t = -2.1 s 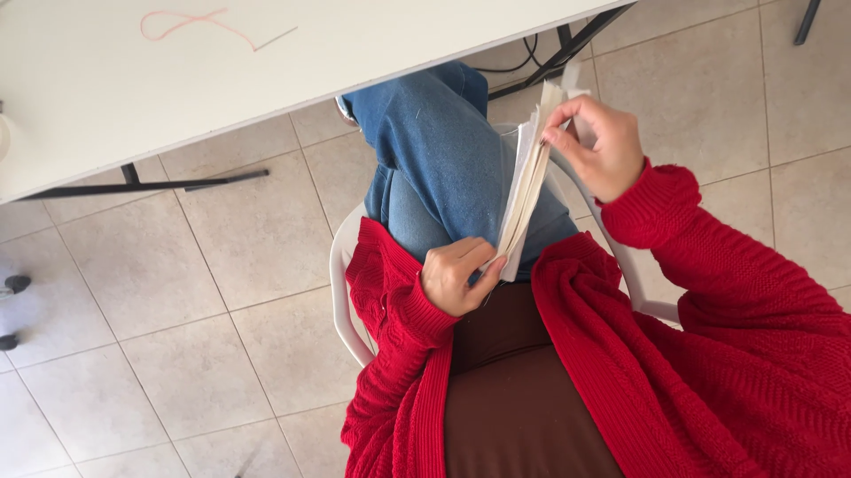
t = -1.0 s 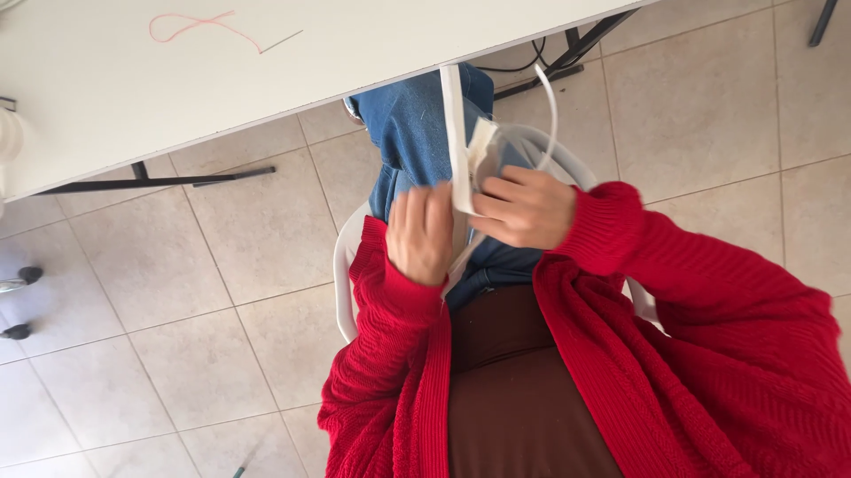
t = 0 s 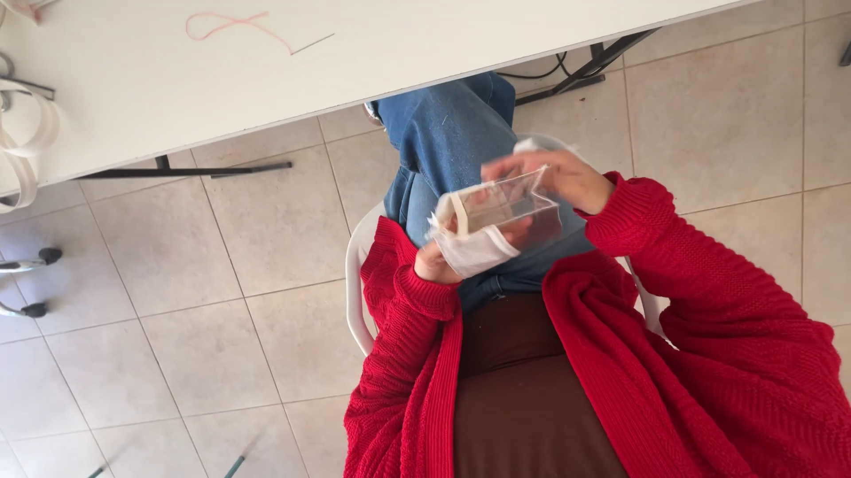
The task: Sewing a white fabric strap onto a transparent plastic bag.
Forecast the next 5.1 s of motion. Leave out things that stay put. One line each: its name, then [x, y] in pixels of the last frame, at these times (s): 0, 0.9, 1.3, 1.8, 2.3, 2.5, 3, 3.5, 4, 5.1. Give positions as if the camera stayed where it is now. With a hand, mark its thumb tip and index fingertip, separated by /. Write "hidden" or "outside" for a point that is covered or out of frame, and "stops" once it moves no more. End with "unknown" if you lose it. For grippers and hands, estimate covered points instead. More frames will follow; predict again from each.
transparent plastic bag with beige fabric panel: [492, 220] [490, 260] [494, 264] [463, 239] [477, 254] [487, 245] [524, 214] [511, 233] [492, 229] [506, 192]
white fabric strap: [529, 146] [526, 166] [541, 156] [517, 169] [520, 174] [522, 170] [601, 138] [533, 152] [516, 156] [577, 226]
left hand: [437, 250]/[493, 196] [504, 262]/[537, 238] [497, 272]/[522, 232] [401, 264]/[473, 212] [487, 201]/[522, 215] [502, 208]/[536, 206] [472, 253]/[512, 204] [471, 260]/[489, 247] [475, 210]/[471, 208] [467, 168]/[459, 165]
right hand: [521, 168]/[490, 182] [505, 234]/[506, 233] [510, 209]/[506, 226] [508, 207]/[494, 212] [523, 212]/[508, 215] [539, 205]/[520, 214] [598, 152]/[583, 148] [503, 223]/[509, 218] [491, 205]/[486, 200] [507, 266]/[503, 243]

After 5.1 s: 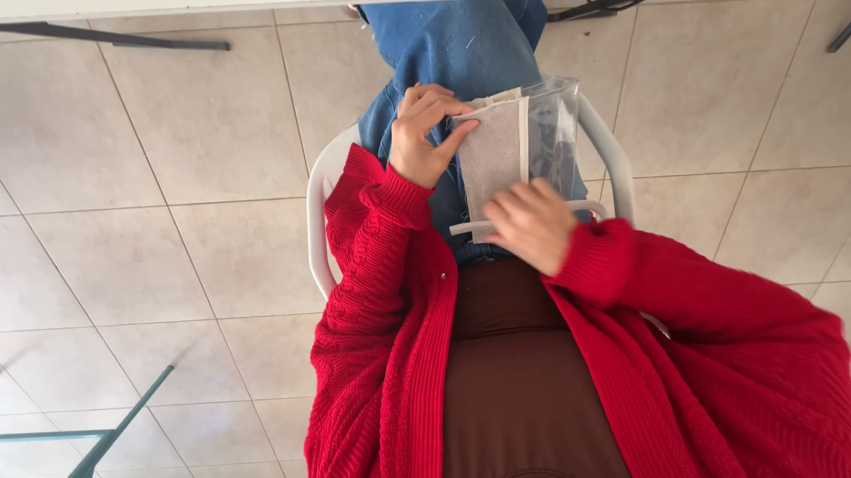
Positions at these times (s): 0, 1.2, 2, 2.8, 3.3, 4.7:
transparent plastic bag with beige fabric panel: [516, 159] [514, 174] stops
white fabric strap: [574, 206] [488, 106] [482, 115] [479, 115] [475, 117] [470, 123]
left hand: [476, 124]/[469, 118] [471, 129]/[454, 94] [466, 128]/[461, 122] [465, 128]/[463, 119] [464, 127]/[462, 117] [461, 121]/[457, 125]
right hand: [491, 236]/[493, 212] [498, 103]/[481, 98] [497, 105]/[486, 106] [497, 100]/[491, 106] [482, 118]/[485, 112] [467, 109]/[473, 114]

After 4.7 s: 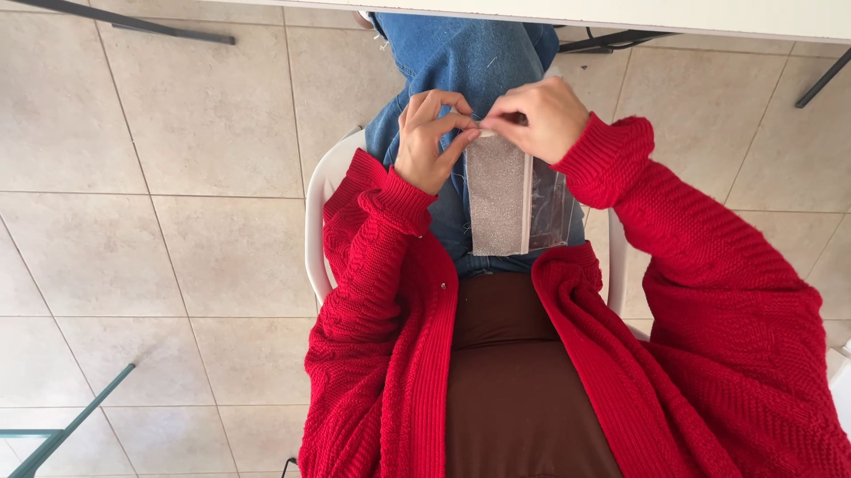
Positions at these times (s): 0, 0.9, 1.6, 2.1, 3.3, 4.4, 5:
transparent plastic bag with beige fabric panel: [521, 191] [516, 193] [511, 199] [532, 244] stops
white fabric strap: [492, 131] [478, 126] [484, 131] [559, 187] stops
needle with pink thread: hidden hidden outside [417, 30] [508, 217] [501, 230] [506, 229]
left hand: [478, 130]/[473, 133] [473, 130]/[468, 128] [466, 132]/[462, 130] [436, 90]/[448, 55] [495, 221]/[513, 225] [499, 237]/[503, 235] [494, 219]/[503, 218]
right hand: [484, 119]/[489, 125] [484, 133]/[490, 125] [395, 2]/outside [454, 54]/[454, 65] [501, 212]/[505, 206] [507, 219]/[507, 227] [523, 218]/[515, 221]

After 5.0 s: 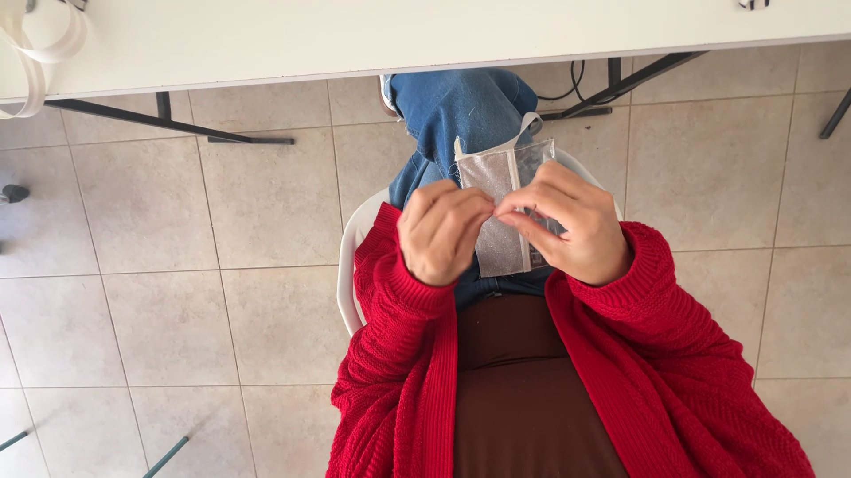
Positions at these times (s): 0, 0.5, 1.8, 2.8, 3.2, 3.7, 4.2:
white fabric strap: [515, 141] [515, 141] [515, 141] [476, 151] [464, 152] [459, 157] [457, 158]
needle with pink thread: [495, 212] [491, 203] [614, 198] hidden hidden hidden hidden
left hand: [484, 205]/[492, 206] [482, 213]/[489, 215] [447, 199]/[452, 200] [468, 173]/[467, 157] [470, 173]/[470, 166] [472, 177]/[470, 176] [472, 176]/[471, 175]
right hand: [507, 202]/[500, 204] [505, 187]/[496, 196] [708, 198]/[711, 186] [490, 174]/[487, 151] [484, 176]/[478, 159] [480, 167]/[484, 166] [477, 169]/[482, 168]

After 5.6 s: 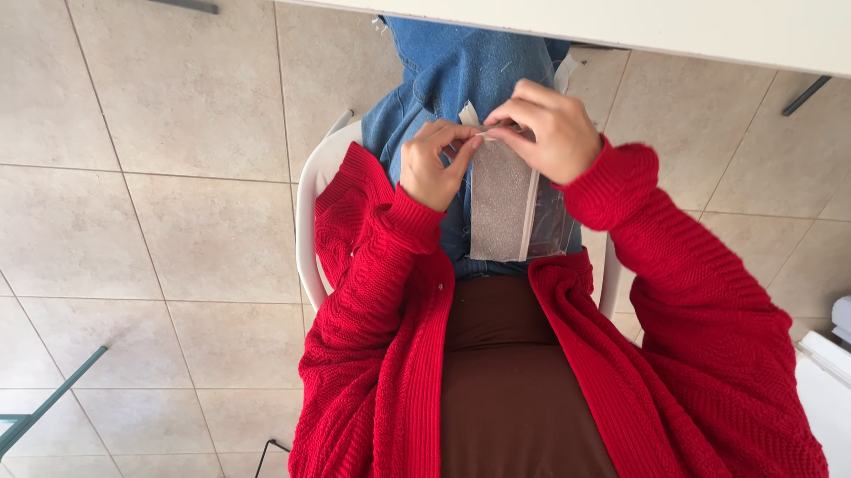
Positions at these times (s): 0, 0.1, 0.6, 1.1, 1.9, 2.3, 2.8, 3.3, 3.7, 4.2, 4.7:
white fabric strap: [489, 133] [486, 135] [486, 141] [505, 141] [512, 141] [514, 144] [516, 151] [517, 150] [502, 157] [578, 114] [534, 123]
left hand: [479, 139]/[481, 139] [479, 138]/[482, 139] [483, 143]/[478, 142] [479, 146]/[480, 144] [480, 147]/[480, 144] [483, 150]/[482, 146] [489, 160]/[489, 157] [486, 161]/[487, 158] [483, 158]/[482, 153] [477, 152]/[477, 148] [469, 146]/[464, 145]
right hand: [485, 132]/[496, 129] [484, 135]/[495, 131] [490, 139]/[494, 139] [494, 112]/[487, 126] [495, 111]/[493, 125] [497, 112]/[495, 130] [497, 129]/[495, 142] [499, 119]/[498, 131] [490, 136]/[492, 139] [485, 152]/[482, 154] [527, 324]/[523, 319]

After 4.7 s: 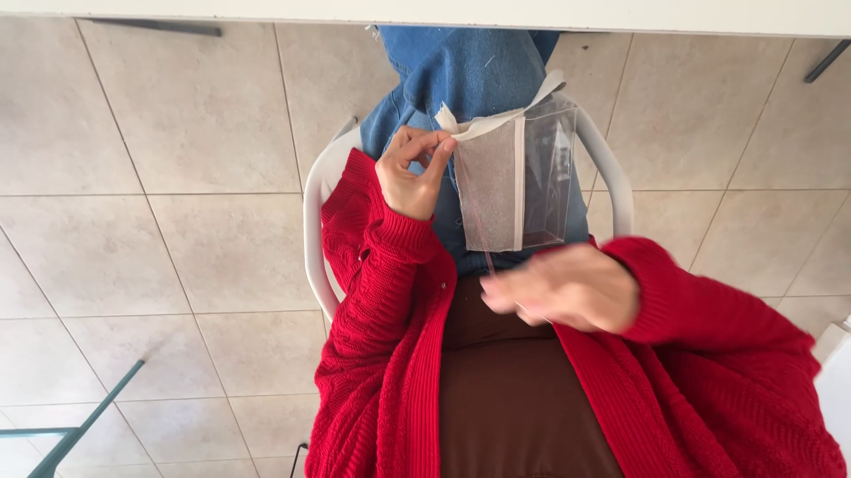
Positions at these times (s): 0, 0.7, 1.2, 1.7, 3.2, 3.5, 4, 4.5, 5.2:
transparent plastic bag with beige fabric panel: [515, 181] [513, 190] [512, 190] [512, 191] [519, 181] [523, 182] [529, 193] [530, 187] [525, 187]
white fabric strap: [516, 114] [554, 83] [562, 86] [558, 89] [527, 108] [530, 107] [503, 140] [538, 122] [535, 123]
needle with pink thread: [487, 255] [471, 139] [476, 139] [472, 138] [471, 158] [473, 152] [485, 123] [498, 92] hidden
left hand: [456, 143]/[451, 142] [456, 140]/[457, 139] [469, 134]/[474, 128] [467, 135]/[465, 134] [470, 140]/[469, 144] [475, 145]/[472, 148] [486, 146]/[484, 145] [484, 143]/[483, 145] [471, 140]/[477, 142]
right hand: [515, 315]/[510, 310] [471, 134]/[484, 133] [474, 138]/[481, 132] [472, 139]/[478, 131] [482, 165]/[476, 168] [481, 162]/[476, 164] [497, 132]/[501, 132] [492, 90]/[493, 91] [520, 64]/[518, 91]

